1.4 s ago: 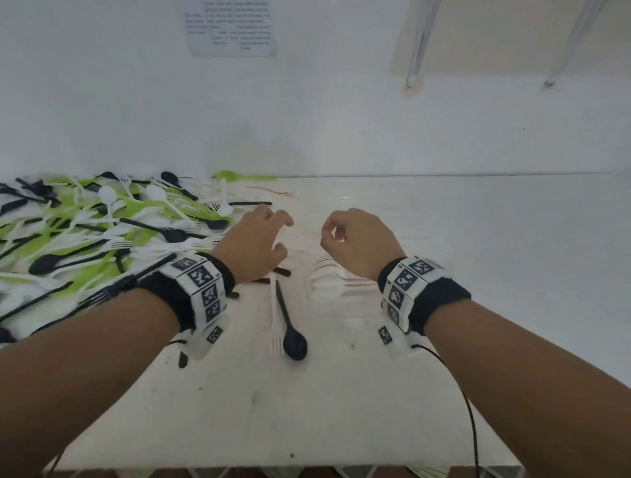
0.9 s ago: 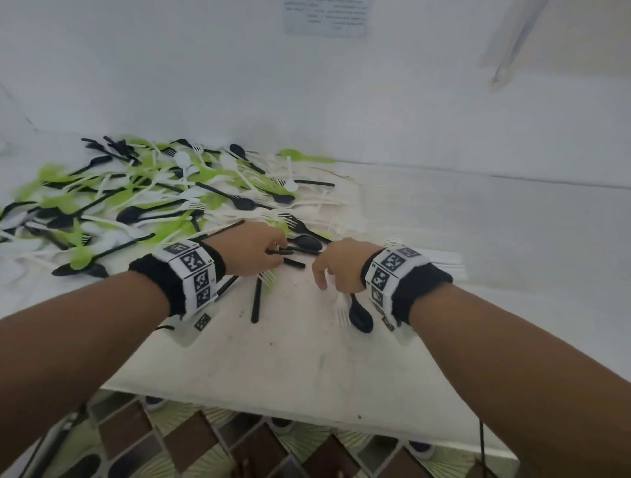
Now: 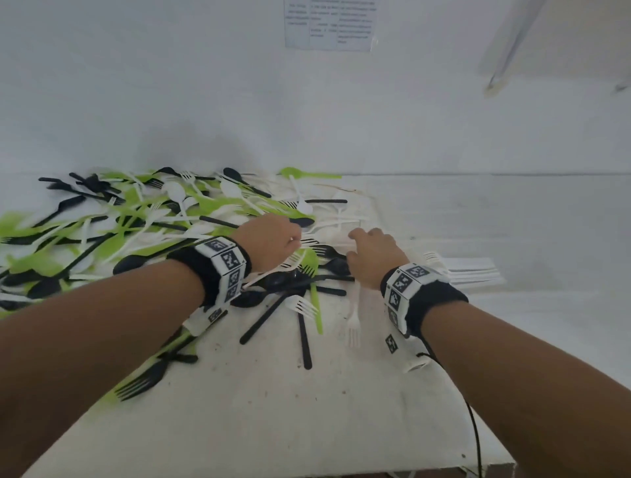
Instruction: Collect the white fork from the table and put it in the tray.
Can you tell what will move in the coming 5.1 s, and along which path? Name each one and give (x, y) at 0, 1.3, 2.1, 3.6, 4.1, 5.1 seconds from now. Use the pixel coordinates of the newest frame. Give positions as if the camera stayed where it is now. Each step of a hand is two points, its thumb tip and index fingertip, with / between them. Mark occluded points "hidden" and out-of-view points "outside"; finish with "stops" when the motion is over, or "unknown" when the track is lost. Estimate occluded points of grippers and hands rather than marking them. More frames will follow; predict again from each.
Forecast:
bunch of white plastic spoons: hidden hidden hidden (334, 200) (316, 200) (314, 205)
bunch of white plastic spoons: hidden hidden hidden (278, 181) (254, 197) (242, 207)
left hand: (298, 238)/(293, 245) (312, 224)/(305, 230) (324, 211)/(322, 215) (279, 186)/(285, 181) (245, 209)/(247, 204) (234, 221)/(226, 223)
right hand: (353, 252)/(352, 241) (352, 231)/(354, 234) (342, 234)/(351, 239) (332, 222)/(344, 224) (328, 209)/(338, 208) (316, 209)/(322, 219)

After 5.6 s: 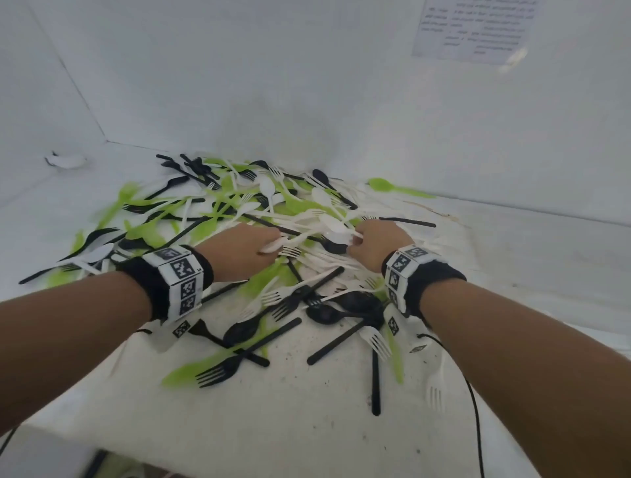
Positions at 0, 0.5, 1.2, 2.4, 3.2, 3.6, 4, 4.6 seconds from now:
bunch of white plastic spoons: (338, 231) (376, 235) (369, 227) (195, 262) (145, 153) (85, 256) (101, 263) (80, 286)
bunch of white plastic spoons: (276, 244) (287, 229) (302, 206) (104, 268) (50, 314) outside (65, 336) outside
left hand: (280, 248)/(265, 254) (311, 256)/(324, 252) (305, 228)/(300, 208) (114, 271)/(107, 270) (64, 323)/(52, 321) (13, 339)/(14, 338) (47, 331)/(80, 324) outside
right hand: (352, 241)/(360, 243) (387, 250)/(393, 257) (376, 244)/(378, 255) (203, 276)/(210, 268) (149, 181)/(155, 164) (101, 268)/(117, 259) (105, 273)/(124, 279) (101, 311)/(83, 298)

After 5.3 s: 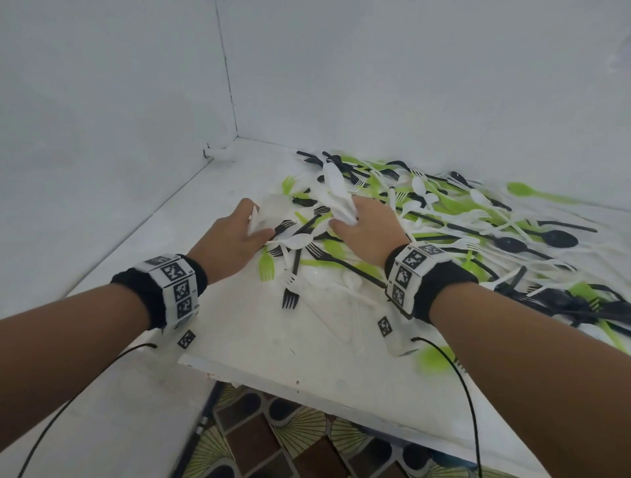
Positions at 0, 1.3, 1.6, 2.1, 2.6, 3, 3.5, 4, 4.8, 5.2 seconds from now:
bunch of white plastic spoons: (339, 197) (399, 195) (424, 197) (490, 207) (523, 220) (568, 230) (589, 241) (546, 235) (581, 224) (559, 217)
bunch of white plastic spoons: (268, 215) (335, 175) (387, 169) (461, 186) (496, 213) (510, 210) (469, 199) (475, 211) (485, 233) (491, 226)
left hand: (272, 227)/(257, 221) (347, 188)/(338, 180) (410, 199)/(403, 207) (470, 211)/(485, 208) (515, 232)/(513, 240) (508, 237)/(511, 251) (503, 212)/(463, 214) (553, 238)/(562, 241) (526, 212)/(514, 214) (512, 205)/(515, 206)
right hand: (332, 218)/(344, 225) (383, 186)/(383, 191) (413, 182)/(406, 198) (478, 200)/(463, 204) (519, 209)/(501, 216) (565, 209)/(545, 216) (600, 213)/(580, 219) (547, 210)/(523, 211) (577, 214)/(573, 229) (549, 207)/(540, 210)

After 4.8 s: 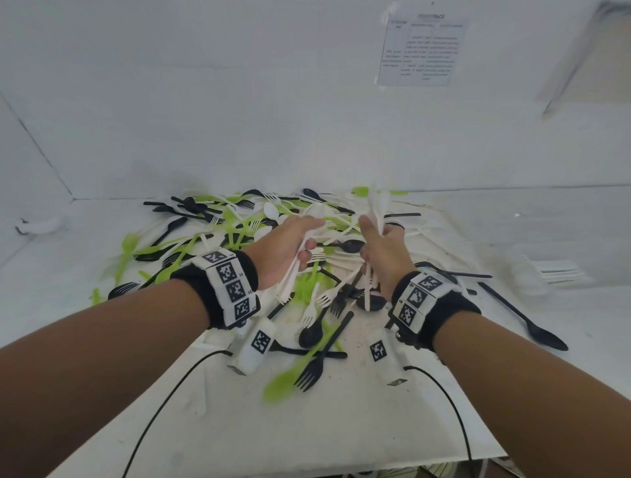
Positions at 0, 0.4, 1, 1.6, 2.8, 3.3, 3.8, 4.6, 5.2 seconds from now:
bunch of white plastic spoons: (375, 222) (349, 223) (319, 236) (323, 238) (289, 249) (290, 222) (333, 200) (457, 226) (569, 252)
left hand: (323, 225)/(318, 228) (313, 221)/(319, 220) (321, 236)/(339, 228) (320, 227)/(342, 229) (297, 217)/(298, 221) (304, 205)/(303, 215) (331, 196)/(336, 196) (453, 227)/(449, 221) (569, 263)/(547, 239)
right hand: (367, 215)/(374, 227) (337, 217)/(336, 220) (323, 223)/(308, 226) (316, 212)/(307, 234) (332, 215)/(340, 225) (294, 227)/(280, 221) (336, 220)/(329, 231) (474, 238)/(467, 229) (574, 255)/(557, 248)

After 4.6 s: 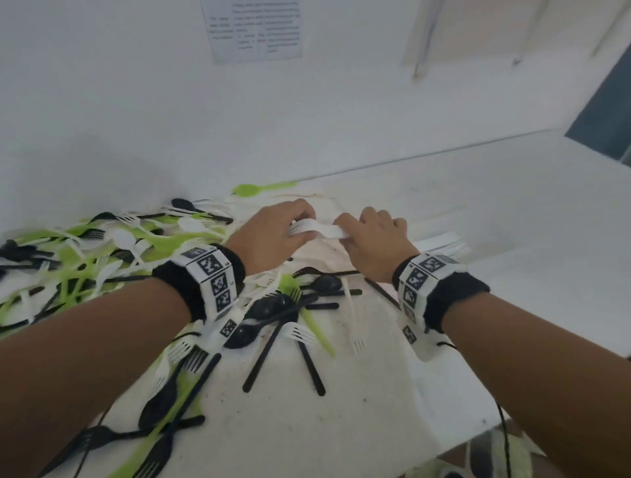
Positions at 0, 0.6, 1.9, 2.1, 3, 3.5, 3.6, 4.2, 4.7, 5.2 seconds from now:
bunch of white plastic spoons: (320, 230) (442, 232) (440, 255) (434, 259) (423, 257) (434, 259) (434, 259) hidden hidden hidden
left hand: (316, 232)/(312, 225) (444, 243)/(423, 219) (418, 248)/(399, 230) (418, 248)/(400, 230) (391, 242)/(396, 226) (369, 231)/(349, 218) (347, 253)/(314, 225) (162, 349)/(138, 342) outside outside
right hand: (347, 236)/(341, 225) (448, 233)/(435, 226) (446, 253)/(440, 250) (442, 255)/(434, 249) (424, 259)/(431, 251) (402, 220)/(398, 209) (380, 230)/(370, 208) (202, 339)/(204, 304) (29, 420)/(36, 403) outside

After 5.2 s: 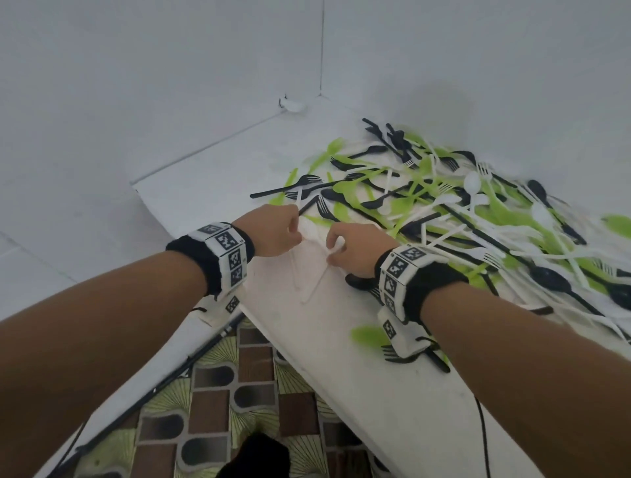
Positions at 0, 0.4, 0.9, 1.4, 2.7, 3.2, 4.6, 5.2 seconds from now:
small bunch of white spoons: (300, 246) (307, 247) (302, 221) (284, 178) (301, 154) (367, 195) (429, 263) (429, 223)
small bunch of white spoons: (332, 251) (326, 217) (329, 224) (326, 200) (360, 166) (454, 191) (525, 286) (539, 278)
left hand: (300, 232)/(291, 232) (308, 218)/(311, 213) (307, 189)/(306, 196) (285, 166)/(289, 157) (293, 158)/(308, 151) (362, 202)/(347, 198) (417, 235)/(429, 247) (421, 209)/(431, 209)
right hand: (328, 256)/(331, 249) (319, 219)/(317, 221) (327, 217)/(343, 201) (322, 206)/(342, 199) (352, 175)/(359, 182) (439, 202)/(444, 206) (504, 276)/(521, 292) (526, 277)/(554, 283)

